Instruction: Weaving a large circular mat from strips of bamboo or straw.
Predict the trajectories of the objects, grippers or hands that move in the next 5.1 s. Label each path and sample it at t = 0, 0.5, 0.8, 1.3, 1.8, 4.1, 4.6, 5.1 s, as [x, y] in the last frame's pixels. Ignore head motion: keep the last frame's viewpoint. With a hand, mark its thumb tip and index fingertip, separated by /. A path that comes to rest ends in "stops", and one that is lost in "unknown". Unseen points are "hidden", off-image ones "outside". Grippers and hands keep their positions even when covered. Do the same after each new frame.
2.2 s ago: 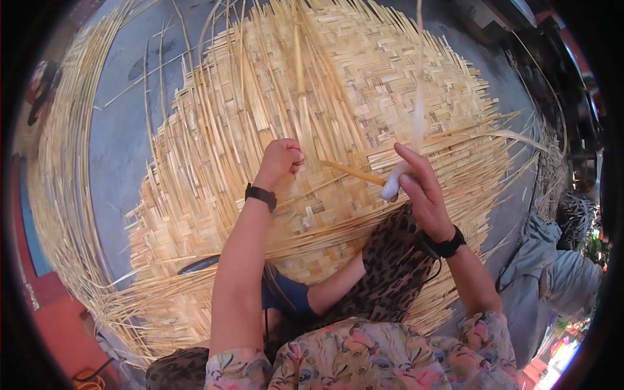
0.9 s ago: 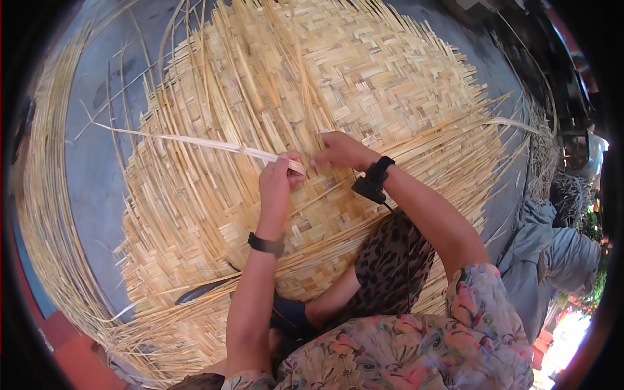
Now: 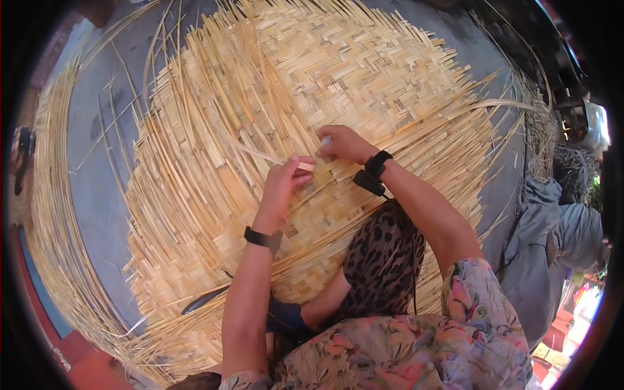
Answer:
wide flat bamboo strip: hidden hidden hidden hidden hidden hidden [234, 212] [296, 181]
thin pale bamboo strip: [263, 156] [249, 120] [304, 96] hidden hidden hidden hidden hidden
left hand: [294, 154]/[310, 163] [294, 150]/[296, 154] [320, 138]/[330, 153] [355, 229]/[358, 227] [361, 292]/[362, 282] unknown
right hand: [322, 152]/[320, 145] [309, 149]/[312, 147] [333, 146]/[329, 143] [472, 122]/[474, 110] [311, 245]/[298, 232] unknown

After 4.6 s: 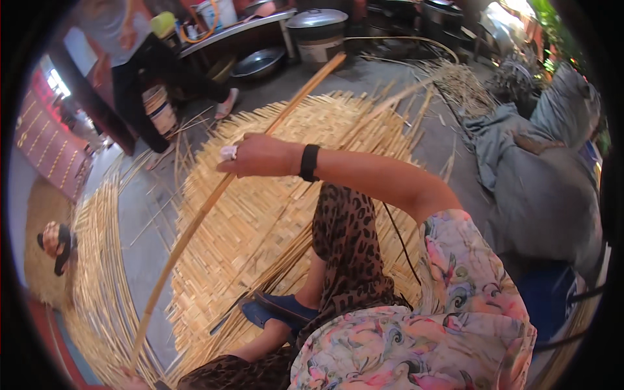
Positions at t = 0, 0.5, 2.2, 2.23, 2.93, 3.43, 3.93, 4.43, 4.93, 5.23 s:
wide flat bamboo strip: [222, 187] [273, 208] [246, 279] [245, 280] [231, 275] [233, 280] [227, 275] [207, 289] [217, 293] [216, 295]
left hand: [308, 321]/[304, 315] [243, 332]/[244, 333] [182, 329]/[183, 331] [181, 330]/[182, 332] [165, 327]/[164, 327] [179, 318]/[177, 318] [166, 333]/[169, 332] [172, 325]/[180, 329] [183, 328]/[188, 330] [184, 328]/[188, 328]
right hand: [238, 174]/[232, 171] [292, 174]/[289, 177] [333, 160]/[336, 158] [333, 160]/[335, 158] [333, 161]/[336, 159] [334, 160]/[338, 157] [345, 151]/[347, 145] [271, 227]/[267, 230] [243, 293]/[243, 294] [245, 300]/[242, 299]

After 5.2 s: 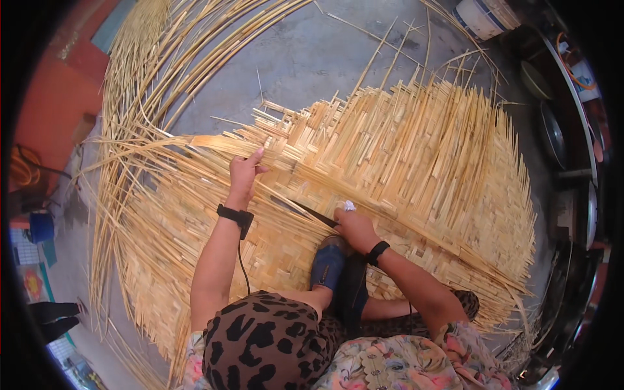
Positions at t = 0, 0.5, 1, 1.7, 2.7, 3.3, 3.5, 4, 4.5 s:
dark curved knife: [316, 215] [324, 223] [347, 218] [299, 183] [412, 184] [511, 211] [497, 255] [463, 289] [465, 276]
wide flat bamboo strip: [336, 185] [362, 211] [332, 189] [327, 186] [417, 236] [494, 230] [481, 244] [480, 227] [484, 234]
left hand: [262, 148]/[263, 150] [253, 153]/[259, 151] [269, 156]/[274, 152] [326, 192]/[328, 191] [371, 227]/[374, 201] [462, 202]/[461, 171] [456, 203]/[459, 171] [448, 196]/[451, 152] [446, 203]/[458, 156]
right hand: [340, 224]/[340, 219] [345, 237]/[348, 231] [386, 234]/[366, 219] [334, 190]/[326, 183] [423, 232]/[416, 230] [502, 237]/[511, 228] [485, 280]/[504, 251] [463, 310]/[463, 289] [463, 298]/[467, 276]

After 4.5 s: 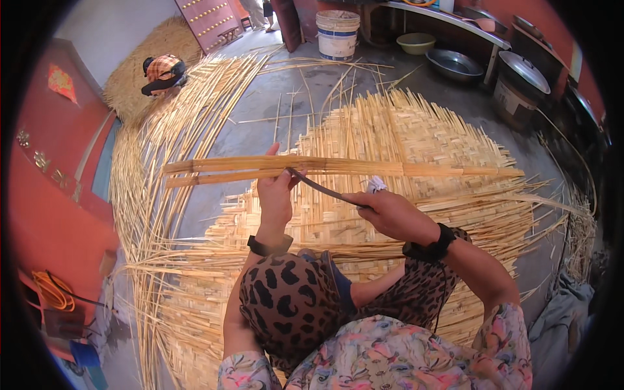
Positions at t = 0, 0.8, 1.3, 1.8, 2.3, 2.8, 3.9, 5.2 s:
dark curved knife: [327, 191] [322, 193] [323, 196] [312, 199] [300, 199] [314, 213] [317, 214] [428, 198]
wide flat bamboo strip: [346, 167] [344, 168] [345, 175] [342, 186] [337, 188] [334, 191] [331, 180] [367, 201]
left hand: [289, 169]/[279, 147] [291, 169]/[277, 148] [291, 174]/[281, 150] [282, 181]/[269, 153] [274, 184]/[263, 158] [286, 188]/[281, 167] [286, 182]/[284, 179] [214, 187]/[224, 184]
right hand: [362, 210]/[347, 195] [359, 217]/[346, 200] [359, 218]/[346, 201] [342, 220]/[330, 206] [332, 222]/[324, 210] [326, 239]/[333, 232] [342, 238]/[337, 217] [437, 221]/[440, 223]

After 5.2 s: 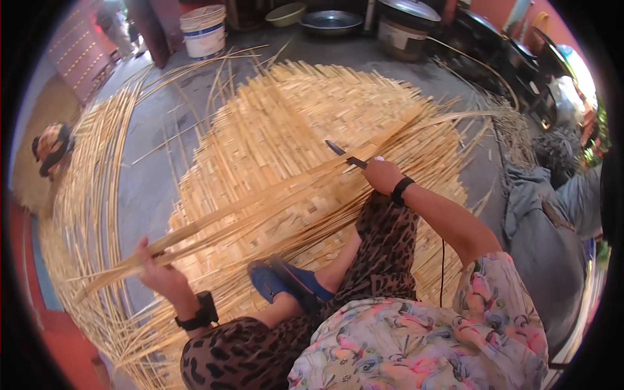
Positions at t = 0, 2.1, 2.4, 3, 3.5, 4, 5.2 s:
dark curved knife: [348, 157] [420, 209] [433, 231] stops
wide flat bamboo strip: [288, 187] [303, 179] [303, 179] [302, 133] [319, 173] stops
long pale split bamboo strip: [288, 202] [331, 202] stops
left hand: [133, 250]/[141, 241] [92, 332]/[95, 328] [79, 225]/[92, 210] [306, 183]/[310, 185] [297, 165]/[295, 163] [307, 160]/[302, 156] [264, 198]/[263, 199]
right hand: [366, 175]/[370, 175] [426, 222]/[431, 216] [367, 177]/[365, 168] [335, 131]/[327, 128] [330, 143]/[328, 148] [325, 137]/[321, 143] [339, 160]/[342, 160]

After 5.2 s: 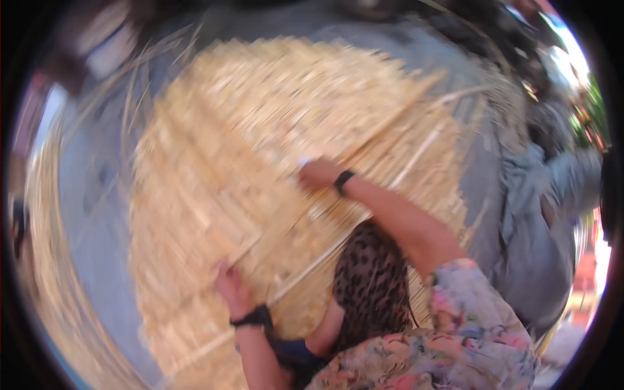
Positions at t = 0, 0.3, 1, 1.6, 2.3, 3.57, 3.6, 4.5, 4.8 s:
wide flat bamboo strip: [288, 214] [302, 210] [251, 247] [240, 259] hidden hidden hidden [232, 261] [232, 261]
bunch of golden bamboo strips: hidden hidden hidden [193, 204] [165, 217] [201, 198] [193, 202] hidden hidden
left hand: [228, 261]/[227, 260] [216, 269]/[219, 264] [217, 271]/[221, 270] [211, 245]/[217, 241] [190, 240]/[213, 225] [215, 211]/[217, 208] [207, 216]/[210, 211] [104, 377]/[95, 364] outside
right hand: [308, 185]/[312, 182] [309, 186]/[311, 184] [312, 182]/[316, 178] [263, 243]/[253, 235] [262, 224]/[267, 220] [260, 237]/[256, 232] [261, 236]/[257, 232] [254, 239]/[256, 233] [280, 245]/[281, 238]

